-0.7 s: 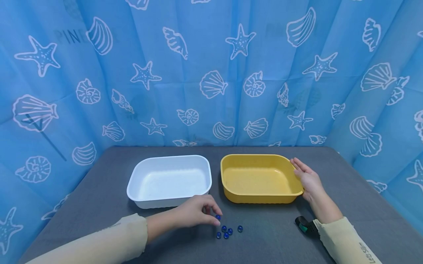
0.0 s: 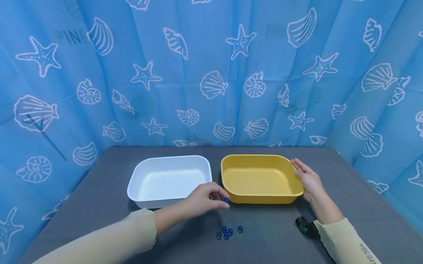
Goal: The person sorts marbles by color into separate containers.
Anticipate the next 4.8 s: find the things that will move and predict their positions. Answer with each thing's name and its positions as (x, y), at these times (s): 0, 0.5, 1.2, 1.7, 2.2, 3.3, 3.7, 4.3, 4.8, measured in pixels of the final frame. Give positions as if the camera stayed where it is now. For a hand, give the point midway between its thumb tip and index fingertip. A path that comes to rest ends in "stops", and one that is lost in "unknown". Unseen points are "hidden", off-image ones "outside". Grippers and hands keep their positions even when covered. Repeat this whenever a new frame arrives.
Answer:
blue glass marble: (226, 201) (232, 192) (242, 179) (246, 175) (237, 192) (237, 192) hidden hidden hidden
left hand: (234, 203) (239, 192) (250, 180) (252, 176) (250, 175) (229, 217) (225, 230) (225, 237) (225, 238)

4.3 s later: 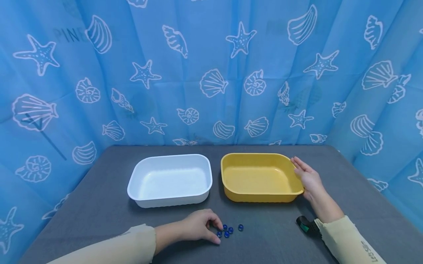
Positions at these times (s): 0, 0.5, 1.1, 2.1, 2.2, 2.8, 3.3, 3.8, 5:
blue glass marble: (219, 234) (220, 233) (220, 232) (222, 221) (223, 219) (227, 212) (233, 190) (239, 172) hidden
left hand: (225, 235) (226, 237) (226, 236) (228, 224) (229, 222) (234, 214) (241, 192) (247, 173) (245, 181)

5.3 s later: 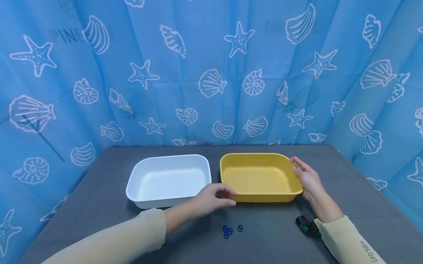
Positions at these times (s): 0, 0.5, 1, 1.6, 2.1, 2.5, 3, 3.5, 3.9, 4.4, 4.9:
blue glass marble: (225, 228) (225, 228) (225, 228) (225, 228) (225, 225) (226, 215) (233, 197) (239, 179) (246, 176) (255, 172) (255, 172)
left hand: (240, 199) (231, 222) (231, 228) (231, 229) (231, 226) (233, 217) (239, 199) (247, 182) (246, 180) (241, 191) (235, 220)

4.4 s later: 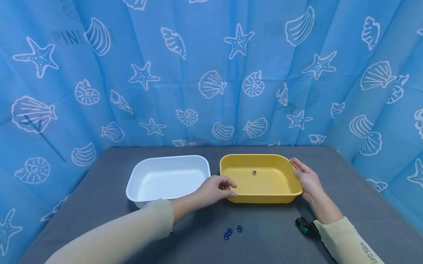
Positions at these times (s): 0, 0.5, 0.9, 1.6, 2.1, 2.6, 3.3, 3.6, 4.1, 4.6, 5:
blue glass marble: (227, 236) (227, 236) (227, 236) (227, 236) (228, 236) (228, 229) (234, 194) (236, 183) (261, 186) (288, 190) (288, 190)
left hand: (241, 192) (235, 221) (232, 233) (233, 237) (233, 237) (233, 231) (241, 196) (243, 184) (246, 182) (242, 191) (237, 211)

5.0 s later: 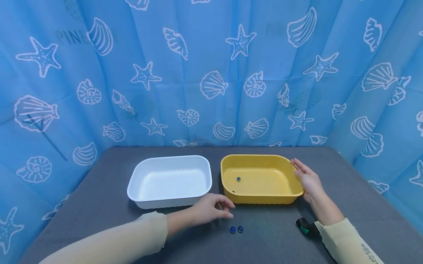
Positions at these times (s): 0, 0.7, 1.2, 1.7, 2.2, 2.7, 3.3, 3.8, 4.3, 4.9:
blue glass marble: (233, 230) (233, 230) (233, 230) (233, 230) (231, 225) (231, 210) (237, 194) (240, 180) hidden hidden
left hand: (238, 212) (238, 229) (239, 233) (239, 232) (237, 227) (238, 212) (245, 197) (247, 183) (246, 178) (244, 198)

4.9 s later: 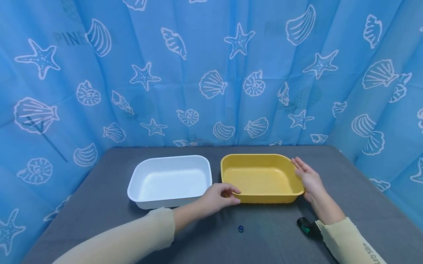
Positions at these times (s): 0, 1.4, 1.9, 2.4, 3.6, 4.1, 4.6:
blue glass marble: (241, 229) (240, 229) (241, 229) (240, 228) (241, 191) (242, 180) (254, 171)
left hand: (244, 198) (247, 232) (247, 232) (246, 231) (247, 194) (249, 182) (244, 180)

